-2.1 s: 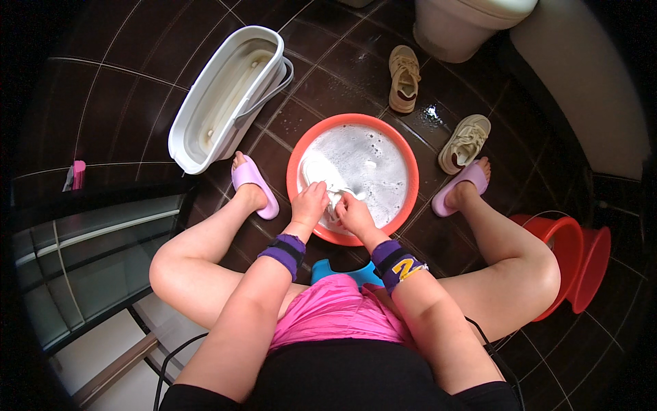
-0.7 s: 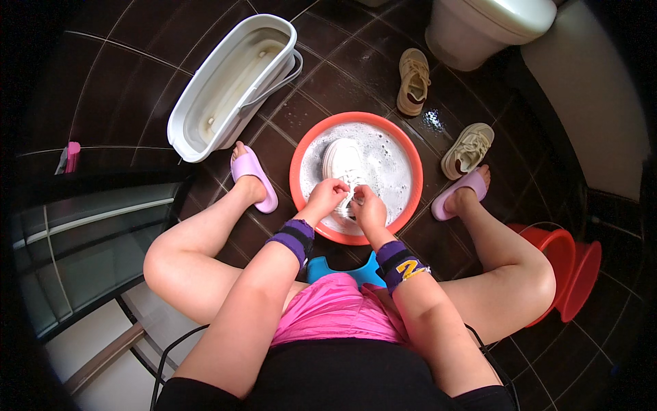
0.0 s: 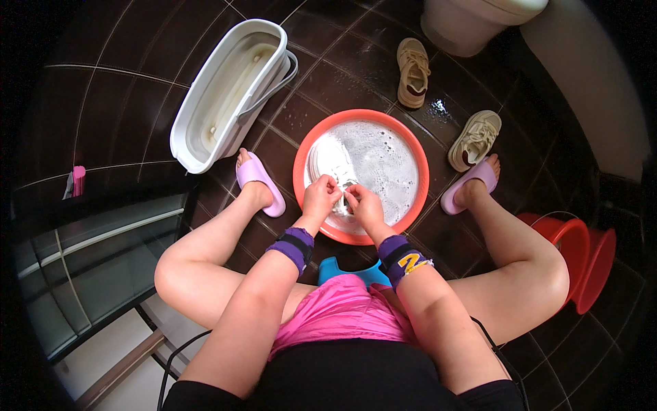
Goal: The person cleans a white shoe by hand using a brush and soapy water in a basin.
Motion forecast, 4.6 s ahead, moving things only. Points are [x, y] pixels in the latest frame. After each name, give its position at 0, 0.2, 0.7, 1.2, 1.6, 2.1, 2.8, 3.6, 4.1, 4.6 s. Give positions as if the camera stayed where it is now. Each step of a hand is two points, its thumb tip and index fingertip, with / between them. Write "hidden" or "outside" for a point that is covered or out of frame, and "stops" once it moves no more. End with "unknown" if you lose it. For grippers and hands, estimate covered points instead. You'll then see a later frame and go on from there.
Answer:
right hand: [347, 194]/[348, 192] [345, 191]/[347, 189] [348, 190]/[347, 188] [342, 196]/[349, 187] [344, 194]/[352, 187] [345, 193]/[350, 189] [345, 195]/[343, 190] [356, 200]/[349, 191] [361, 203]/[365, 209] [342, 170]/[349, 187]

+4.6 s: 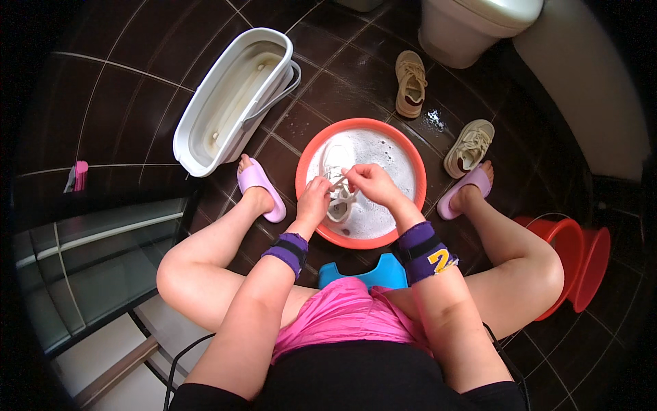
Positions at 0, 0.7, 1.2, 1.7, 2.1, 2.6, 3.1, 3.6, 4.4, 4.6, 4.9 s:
white sneaker: [339, 180] [339, 179] [342, 181] [347, 181] [351, 181] [355, 184] [356, 184] [357, 185] [365, 186] stops
left hand: [327, 195]/[330, 190] [329, 197]/[332, 187] [328, 196]/[333, 192] [339, 198]/[338, 193] [340, 193]/[340, 190] [346, 197]/[343, 195] [347, 190]/[344, 190] [352, 196]/[349, 198] [356, 200]/[354, 203] [356, 201]/[355, 204] [345, 196]/[350, 201]
right hand: [343, 175]/[349, 191] [348, 188]/[350, 183] [351, 195]/[350, 189] [348, 186]/[347, 188] [349, 193]/[347, 187] [361, 183]/[354, 185] [361, 186]/[358, 184] [367, 186]/[369, 186] [364, 202]/[369, 194] [362, 205]/[370, 196] [368, 200]/[374, 193]

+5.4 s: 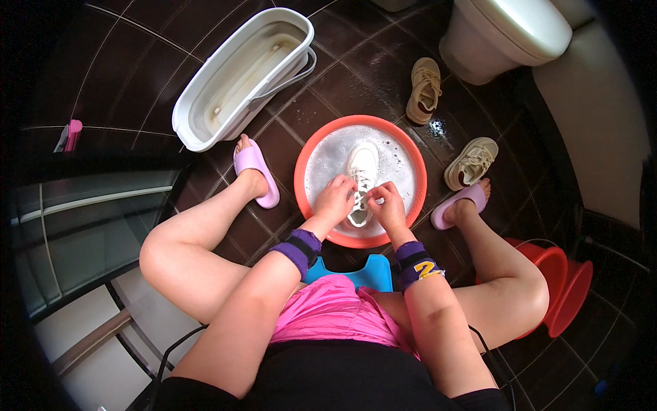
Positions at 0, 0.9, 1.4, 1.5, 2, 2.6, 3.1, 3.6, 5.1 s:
white sneaker: [360, 182] [347, 185] [353, 186] [353, 185] [350, 183] [349, 178] [351, 173] [352, 173] [375, 186]
left hand: [352, 198]/[355, 188] [338, 192]/[334, 178] [348, 204]/[333, 189] [346, 207]/[334, 189] [338, 196]/[335, 188] [350, 183]/[351, 189] [347, 181]/[348, 184] [342, 188]/[340, 181] [365, 173]/[374, 163]
right hand: [370, 199]/[371, 192] [361, 196]/[368, 188] [360, 201]/[371, 194] [355, 204]/[369, 195] [358, 208]/[367, 203] [355, 195]/[358, 193] [353, 193]/[358, 187] [352, 194]/[360, 184] [381, 171]/[381, 176]

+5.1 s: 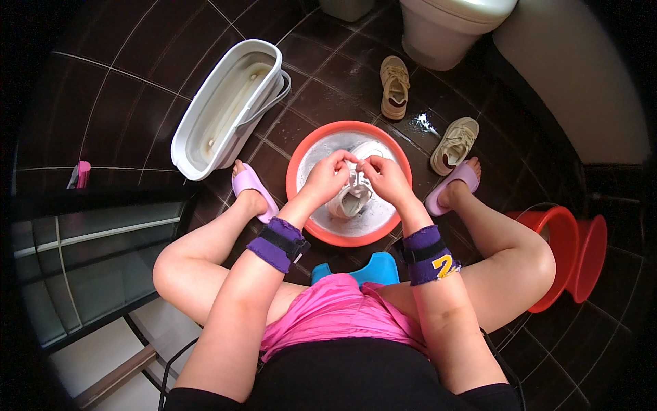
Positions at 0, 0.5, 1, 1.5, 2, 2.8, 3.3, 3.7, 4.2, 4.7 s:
left hand: [347, 171]/[354, 161] [352, 153]/[352, 137] [356, 181]/[351, 178] [349, 154]/[356, 157] [347, 158]/[348, 152] [357, 159]/[364, 159] [347, 158]/[344, 165] [316, 161]/[316, 166] [348, 163]/[351, 160] [325, 169]/[326, 174]
right hand: [360, 166]/[363, 172] [371, 168]/[376, 155] [359, 188]/[364, 183] [353, 171]/[351, 166] [356, 156]/[353, 165] [364, 159]/[366, 154] [359, 159]/[361, 158] [363, 159]/[363, 157] [360, 157]/[359, 158] [387, 182]/[382, 188]

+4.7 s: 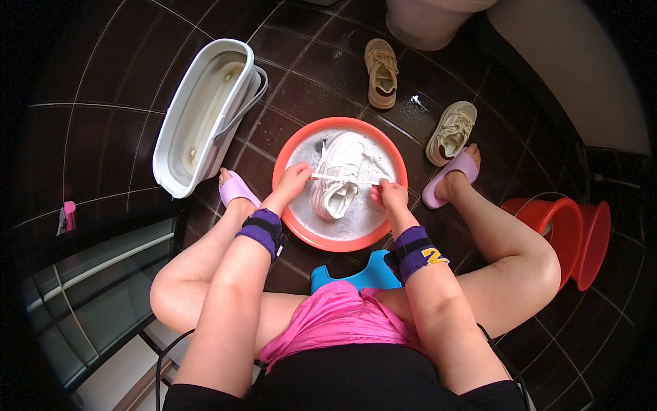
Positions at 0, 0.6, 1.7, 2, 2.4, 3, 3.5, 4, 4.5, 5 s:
white sneaker: [339, 175] [337, 172] [331, 170] [331, 171] [326, 171] [324, 168] [318, 168] [330, 165] [302, 179] [294, 183]
left hand: [312, 172]/[314, 177] [291, 163]/[296, 169] [329, 176]/[334, 168] [327, 177]/[328, 174] [308, 169]/[307, 169] [297, 160]/[299, 166] [284, 162]/[286, 162] [312, 178]/[319, 174] [282, 192]/[293, 181] [270, 195]/[285, 184]
right hand: [379, 178]/[375, 185] [362, 189]/[361, 181] [335, 174]/[333, 176] [342, 179]/[337, 183] [358, 189]/[363, 191] [347, 166]/[341, 169] [357, 169]/[354, 167] [347, 205]/[359, 189] [326, 201]/[338, 191] [321, 186]/[326, 187]

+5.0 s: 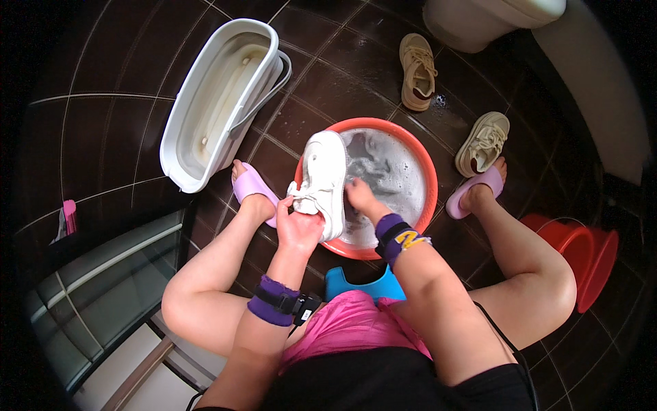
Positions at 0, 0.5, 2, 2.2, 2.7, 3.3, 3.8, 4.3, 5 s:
white sneaker: [322, 185] [334, 210] [341, 209] [338, 208] [341, 208] [339, 210] [339, 212] [325, 214] [328, 216]
white scrubbing brush: hidden [360, 189] [361, 191] [331, 224] [356, 192] [340, 212] [360, 189] [335, 210] [334, 209]
left hand: [296, 197]/[312, 185] [331, 212]/[334, 201] [328, 208]/[342, 198] [321, 210]/[338, 200] [323, 210]/[338, 199] [325, 211]/[340, 200] [329, 212]/[344, 201] [317, 212]/[333, 202] [325, 214]/[342, 207]
right hand: [345, 184]/[349, 184] [371, 204]/[369, 187] [362, 211]/[359, 192] [346, 233]/[341, 214] [358, 213]/[355, 193] [352, 225]/[347, 205] [364, 210]/[363, 190] [350, 225]/[348, 205] [348, 221]/[346, 203]

